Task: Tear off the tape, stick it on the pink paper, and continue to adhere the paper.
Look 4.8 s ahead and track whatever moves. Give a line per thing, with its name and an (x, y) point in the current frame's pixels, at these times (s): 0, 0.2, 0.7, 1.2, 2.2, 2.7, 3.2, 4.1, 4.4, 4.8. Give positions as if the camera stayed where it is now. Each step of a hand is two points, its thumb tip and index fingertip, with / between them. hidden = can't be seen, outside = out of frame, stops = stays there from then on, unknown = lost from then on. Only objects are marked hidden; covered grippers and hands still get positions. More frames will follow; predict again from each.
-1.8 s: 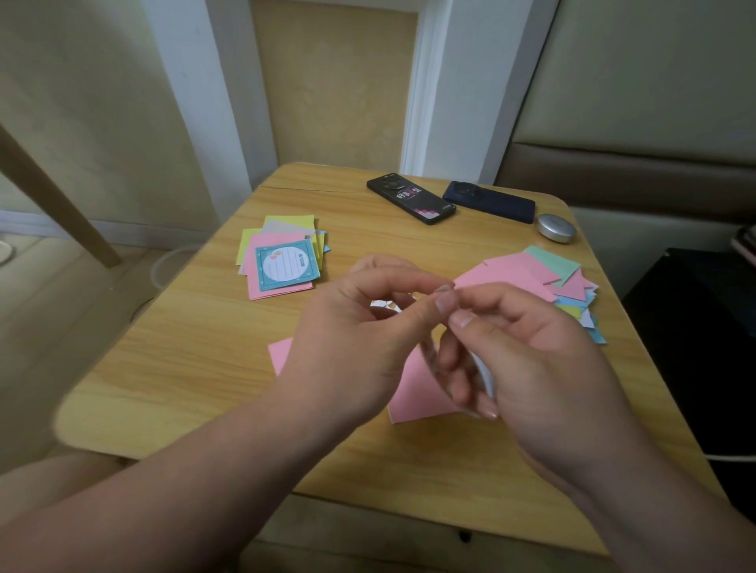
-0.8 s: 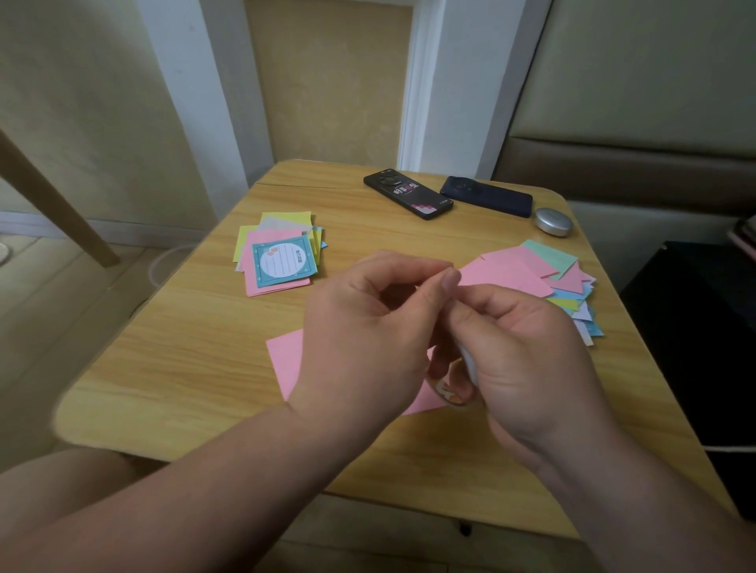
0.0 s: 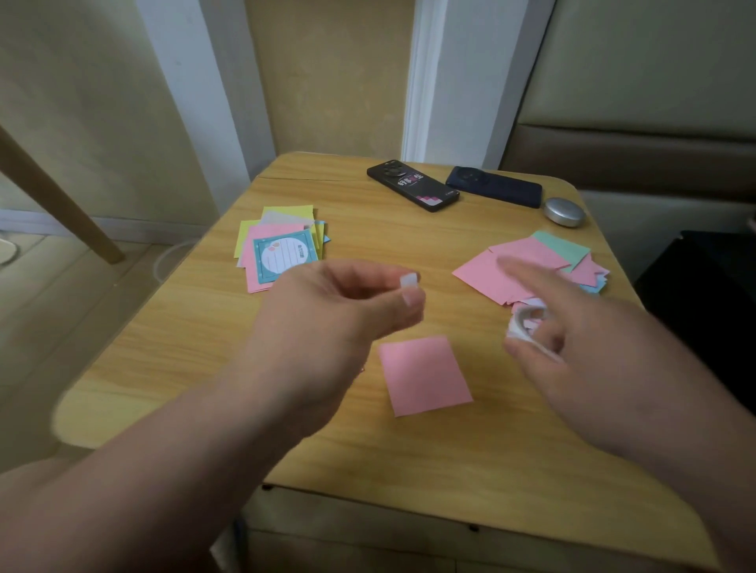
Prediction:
white double-sided tape roll: (534, 333) (521, 376) hidden hidden (538, 399) (538, 399) (538, 399) hidden hidden hidden
small piece of white-backed tape: (409, 280) (438, 306) (465, 316) (483, 287) (490, 289) (493, 291) (488, 292) (461, 300) (461, 305) (461, 312)
left hand: (422, 299)/(419, 294) (451, 318)/(452, 311) (462, 298)/(471, 310) (399, 270)/(477, 300) unknown
right hand: (504, 334)/(491, 249) (493, 369)/(469, 324) (463, 327)/(469, 348) (479, 306)/(474, 322) (486, 295)/(476, 320) (477, 300)/(480, 324) (486, 305)/(482, 319) (469, 315)/(456, 322) (468, 314)/(462, 312) (463, 320)/(453, 310)

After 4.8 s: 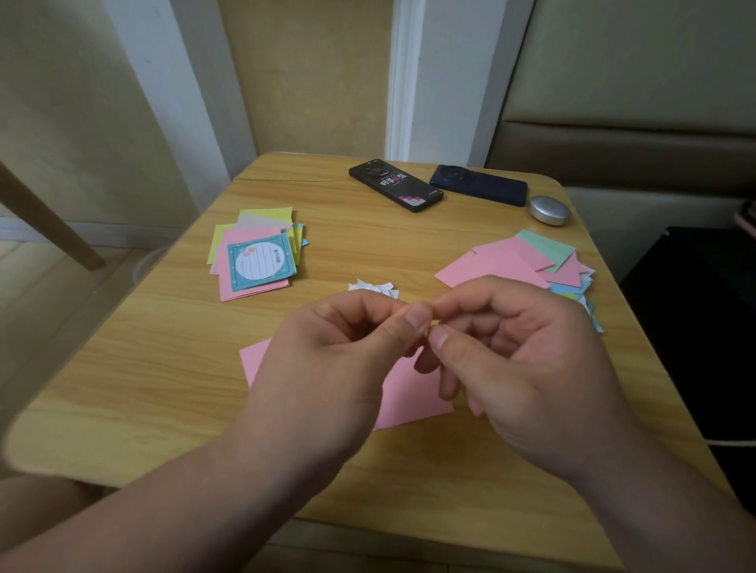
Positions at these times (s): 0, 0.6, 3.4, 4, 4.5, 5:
small piece of white-backed tape: (432, 323) (441, 280) (451, 275) (451, 288) (456, 296) (452, 305)
left hand: (434, 309)/(428, 339) (370, 278)/(442, 285) unknown
right hand: (434, 332)/(423, 322) (447, 295)/(440, 269) (450, 288)/(449, 279) (456, 294)/(451, 296) (459, 292)/(461, 300) (465, 307)/(465, 309)

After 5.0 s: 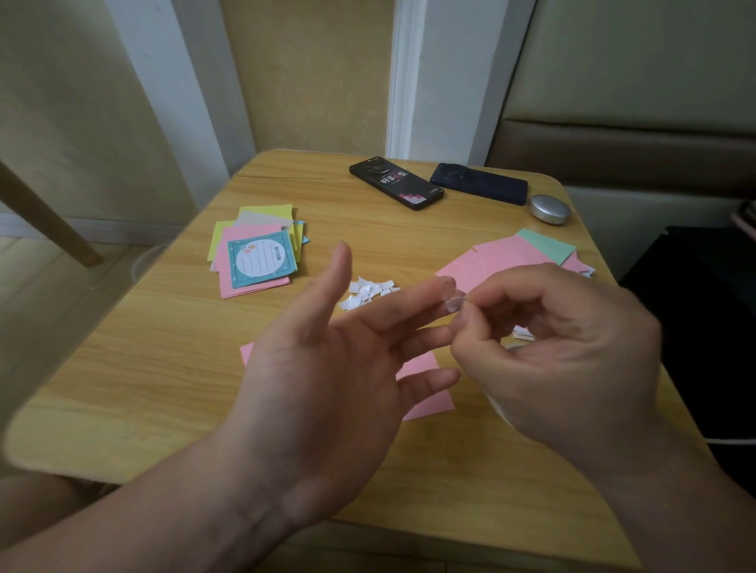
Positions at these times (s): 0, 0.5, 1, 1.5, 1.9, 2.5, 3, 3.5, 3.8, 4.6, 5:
pink paper square: (425, 390) (425, 390) (425, 390) (408, 385) (411, 404) (450, 365) (462, 362) (470, 367) (486, 370) (481, 330) (440, 348)
small piece of white-backed tape: (455, 302) (414, 278) (380, 293) hidden hidden hidden hidden hidden hidden hidden hidden
left hand: (341, 255)/(450, 300) (314, 243)/(363, 273) (319, 273)/(326, 279) (364, 323)/(358, 306) (375, 356)/(380, 312) (398, 345)/(388, 308) (389, 360)/(411, 317) (418, 339)/(431, 312) (400, 337)/(429, 340) (380, 352)/(358, 192) (363, 307)/(378, 300)
right hand: (468, 304)/(468, 307) (422, 283)/(423, 284) (376, 282)/(390, 288) (357, 378)/(411, 343) (367, 394)/(404, 342) (405, 344)/(409, 335) (439, 344)/(419, 347) (439, 359)/(441, 348) (444, 382)/(429, 370) (425, 343)/(411, 344) (399, 386)/(405, 402)

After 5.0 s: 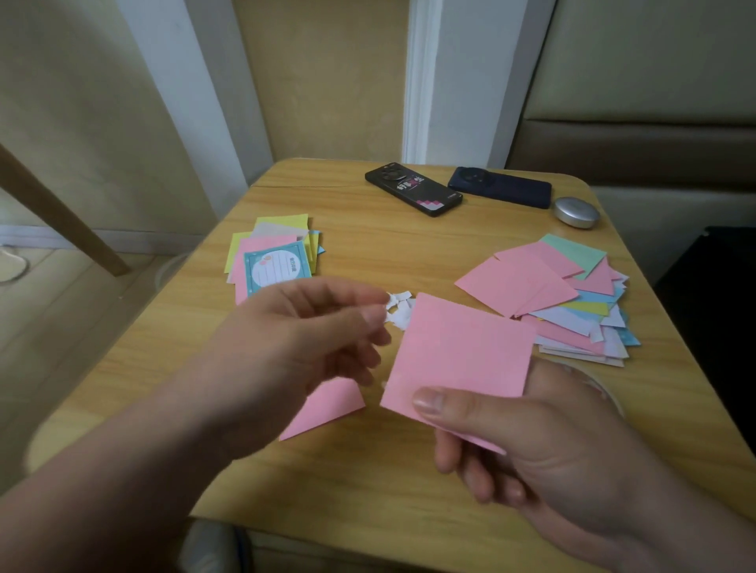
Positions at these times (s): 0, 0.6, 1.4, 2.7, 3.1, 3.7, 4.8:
white double-sided tape roll: (585, 388) (585, 388) (585, 388) (585, 388) (585, 388) (552, 401) (460, 437)
pink paper square: (461, 369) (469, 351) (486, 338) (439, 372) (425, 411) (442, 439) (442, 439)
left hand: (378, 326)/(393, 317) (396, 387)/(403, 376) (426, 404)/(441, 341) (399, 340)/(395, 317) (390, 375)/(394, 341) (452, 376)/(441, 351) (475, 312)/(478, 305)
right hand: (417, 414)/(423, 435) (423, 381)/(443, 428) (436, 354)/(432, 372) (409, 420)/(430, 449) (514, 366)/(538, 367) (536, 403)/(515, 395) (434, 329)/(415, 340)

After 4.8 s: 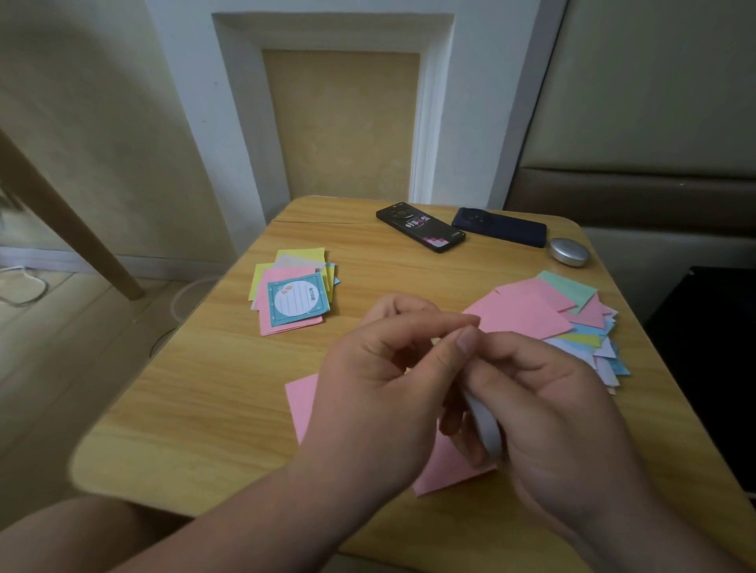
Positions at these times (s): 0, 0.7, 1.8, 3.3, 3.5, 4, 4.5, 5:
white double-sided tape roll: (477, 423) (477, 386) hidden hidden hidden hidden hidden hidden
small piece of white-backed tape: hidden hidden (469, 372) (505, 353) (504, 352) (506, 349) (502, 357) (490, 372)
left hand: (482, 339)/(484, 333) (391, 289)/(394, 287) (508, 393)/(487, 370) (462, 442)/(515, 351) (463, 442)/(511, 352) (463, 439)/(512, 347) (472, 446)/(524, 358) (491, 397)/(509, 368)
right hand: (449, 352)/(432, 361) (441, 404)/(452, 439) (471, 393)/(489, 427) (508, 371)/(481, 391) (501, 366)/(481, 392) (505, 368)/(482, 386) (504, 375)/(491, 390) (497, 381)/(486, 398)

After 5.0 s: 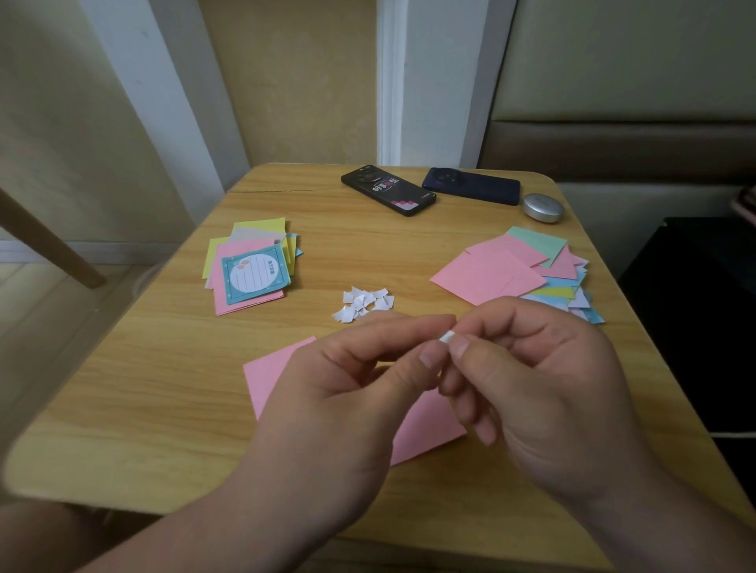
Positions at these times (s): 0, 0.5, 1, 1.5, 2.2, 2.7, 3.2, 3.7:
small piece of white-backed tape: (446, 337) (432, 336) (420, 278) (436, 282) (443, 291) (445, 293) (419, 316) (414, 312)
left hand: (447, 363)/(467, 331) (436, 343)/(432, 351) (346, 258)/(441, 286) (342, 260)/(460, 281) (351, 255)/(452, 286) (342, 257)/(456, 286) (403, 304)/(422, 315) (395, 322)/(431, 309)
right hand: (455, 346)/(443, 365) (443, 352)/(431, 341) (421, 284)/(422, 275) (434, 282)/(440, 280) (448, 300)/(433, 289) (447, 301)/(444, 299) (448, 318)/(443, 332) (426, 323)/(436, 321)

